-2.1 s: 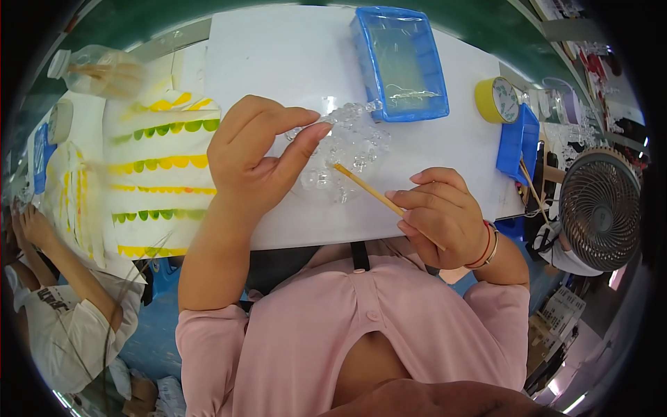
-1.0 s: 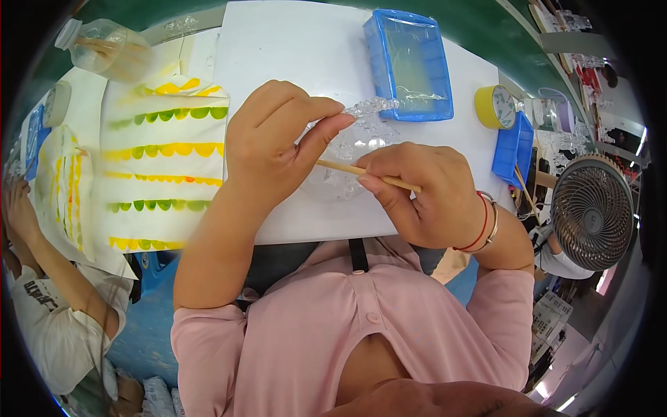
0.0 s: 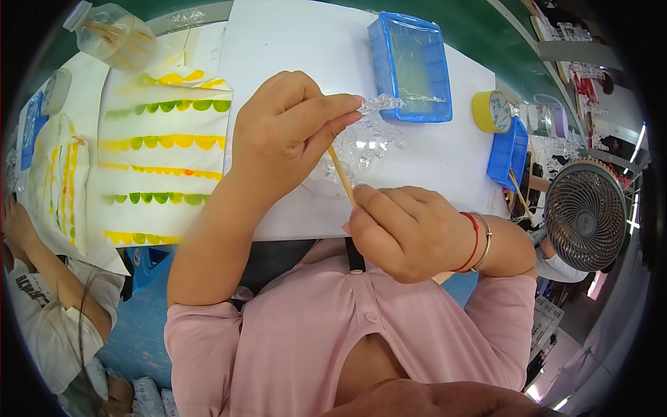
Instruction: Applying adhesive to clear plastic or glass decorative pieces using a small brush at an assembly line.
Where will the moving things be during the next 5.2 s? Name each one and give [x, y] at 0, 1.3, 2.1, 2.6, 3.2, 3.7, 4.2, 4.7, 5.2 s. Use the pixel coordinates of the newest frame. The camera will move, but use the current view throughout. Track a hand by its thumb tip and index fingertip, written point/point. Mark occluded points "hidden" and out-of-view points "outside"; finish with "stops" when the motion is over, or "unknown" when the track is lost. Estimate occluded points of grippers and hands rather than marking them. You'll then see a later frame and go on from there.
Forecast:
small wooden-handled brush: [347, 188] [398, 155] [409, 180] [421, 152] [412, 193] [410, 205] [414, 202] [411, 212] [409, 217]
clear cross ornament on round base: [354, 143] [356, 143] [361, 146] [358, 143] [351, 144] [345, 142] [347, 155] [342, 154] [338, 153]
left hand: [349, 117]/[355, 102] [334, 111]/[336, 100] [335, 117]/[338, 101] [326, 116]/[328, 98] [321, 116]/[322, 96] [310, 110]/[303, 100] [311, 134]/[300, 129] unknown
right hand: [358, 227]/[364, 213] [395, 168]/[408, 158] [406, 185]/[417, 184] [422, 156]/[429, 152] [432, 214]/[430, 215] [423, 227]/[425, 222] [423, 221]/[425, 218] [421, 230]/[423, 227] [417, 236]/[421, 233]

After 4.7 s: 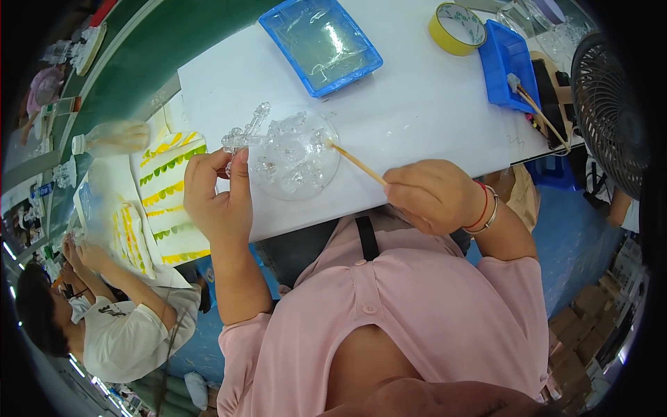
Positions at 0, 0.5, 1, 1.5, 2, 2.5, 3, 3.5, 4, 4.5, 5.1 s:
small wooden-handled brush: [377, 178] [375, 185] [377, 176] [375, 177] [366, 193] [374, 161] [361, 209] [351, 210] [405, 151] [373, 68] [403, 123]
clear cross ornament on round base: [286, 151] [285, 151] [281, 144] [282, 144] [281, 150] [283, 161] [281, 167] [275, 160] [269, 154] [276, 147] [272, 150]
right hand: [402, 195]/[393, 191] [398, 202]/[391, 198] [399, 188]/[389, 183] [406, 195]/[393, 189] [400, 209]/[388, 204] [400, 172]/[388, 168] [394, 231]/[380, 224] [377, 214]/[367, 216] [441, 159]/[436, 152] [387, 61]/[390, 62] [445, 123]/[443, 120]

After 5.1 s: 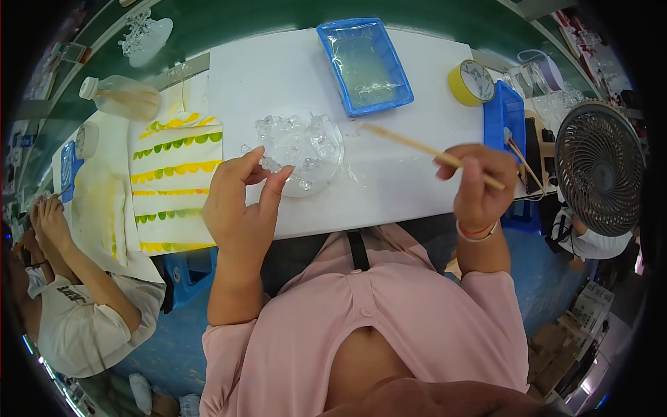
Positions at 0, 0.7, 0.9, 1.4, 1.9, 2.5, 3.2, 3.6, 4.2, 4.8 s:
small wooden-handled brush: [435, 153] [387, 188] [389, 179] [394, 185] [377, 220] [378, 203] [415, 188] [407, 192] [374, 221] [367, 215]
clear cross ornament on round base: [295, 153] [296, 153] [298, 154] [303, 157] [306, 159] [310, 159] [304, 165] stops
clear cross ornament on round base: [146, 39] [146, 39] [146, 39] [146, 39] [146, 39] [146, 39] hidden hidden hidden [227, 106]
left hand: [287, 170]/[261, 152] [275, 171]/[254, 147] [280, 171]/[262, 142] [294, 181]/[282, 159] [303, 185]/[293, 167] [319, 184]/[308, 169] [286, 19]/[266, 3] outside outside [225, 105]/[220, 91]
right hand: [468, 160]/[466, 157] [405, 185]/[403, 186] [406, 178]/[405, 178] [412, 184]/[411, 187] [389, 223]/[393, 224] [393, 204]/[394, 206] [447, 184]/[444, 185] [429, 199]/[427, 198] [392, 227]/[393, 226] [383, 220]/[386, 222]

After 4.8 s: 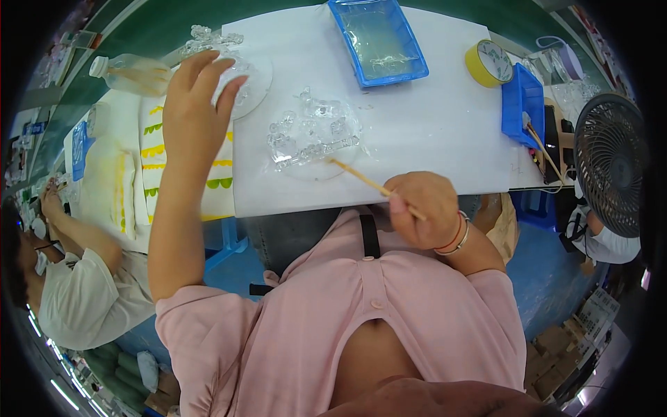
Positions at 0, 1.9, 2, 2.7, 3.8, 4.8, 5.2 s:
small wooden-handled brush: [377, 188] [437, 136] [430, 137] [418, 140] [407, 121] [410, 144] [410, 155]
clear cross ornament on round base: [315, 136] [334, 123] [334, 123] [336, 123] [337, 123] [337, 128] [335, 128]
clear cross ornament on round base: [236, 75] [233, 62] stops
left hand: [235, 75]/[230, 61] [339, 107]/[346, 79] [337, 107]/[345, 78] [337, 103]/[342, 76] [336, 102]/[339, 76] [345, 99]/[341, 76] [346, 96]/[339, 76]
right hand: [393, 193]/[396, 195] [468, 131]/[464, 134] [454, 132]/[452, 134] [425, 139]/[426, 139] [415, 128]/[420, 128] [422, 151]/[423, 151] [422, 159]/[422, 160]

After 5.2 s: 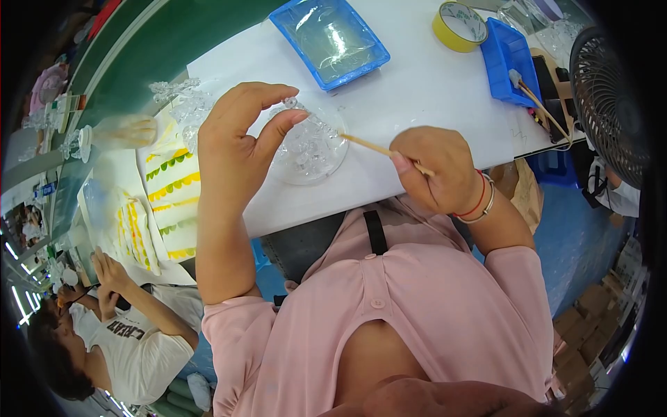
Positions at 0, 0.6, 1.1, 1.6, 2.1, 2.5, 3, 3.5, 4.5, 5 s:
small wooden-handled brush: [386, 152] [383, 168] [379, 154] [385, 129] [405, 162] [390, 175] [454, 163] [476, 135] [432, 65] [371, 56]
clear cross ornament on round base: [308, 141] [308, 142] [312, 140] [313, 139] [310, 146] [311, 145] [303, 145] outside outside outside
clear cross ornament on round base: [192, 106] [192, 106] [192, 106] [192, 106] [192, 106] [192, 106] [192, 106] [192, 106] [172, 110] [266, 138]
left hand: [302, 111]/[290, 94] [304, 113]/[291, 93] [299, 114]/[287, 92] [296, 115]/[287, 93] [307, 118]/[291, 100] [311, 119]/[302, 96] [289, 130]/[285, 111] outside [135, 122]/[129, 101] [237, 130]/[219, 116]
right hand: [401, 153]/[399, 154] [396, 167]/[396, 169] [387, 155]/[388, 155] [401, 133]/[401, 131] [428, 166]/[427, 166] [409, 181]/[408, 181] [506, 149]/[500, 150] [526, 126]/[515, 130] [478, 58]/[472, 61] [382, 43]/[388, 49]

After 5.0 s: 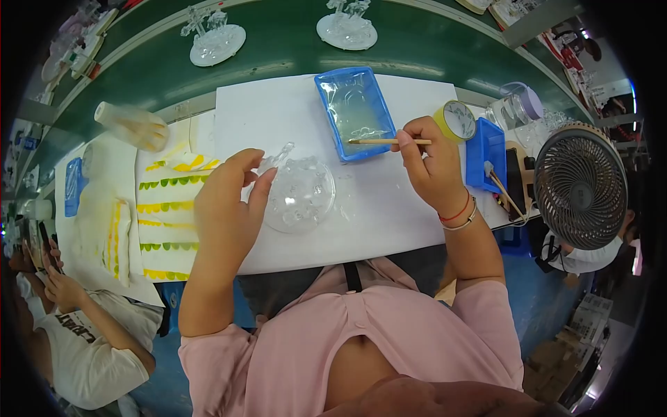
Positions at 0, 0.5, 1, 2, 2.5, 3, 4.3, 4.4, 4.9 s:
small wooden-handled brush: [389, 142] [392, 146] [428, 142] [364, 225] [352, 209] [348, 196] [321, 218] [315, 223] [314, 218]
left hand: [265, 173]/[254, 155] [276, 182]/[268, 171] [270, 194]/[259, 179] [252, 195]/[244, 185] [263, 194]/[257, 182] [270, 192]/[265, 181] [279, 188]/[272, 177] stops
right hand: [401, 134]/[403, 139] [408, 147]/[405, 146] [466, 139]/[456, 141] [380, 239]/[381, 232] [370, 231]/[367, 222] [373, 197]/[363, 194] [352, 242]/[337, 234] [345, 249]/[336, 243] [343, 244]/[335, 234]

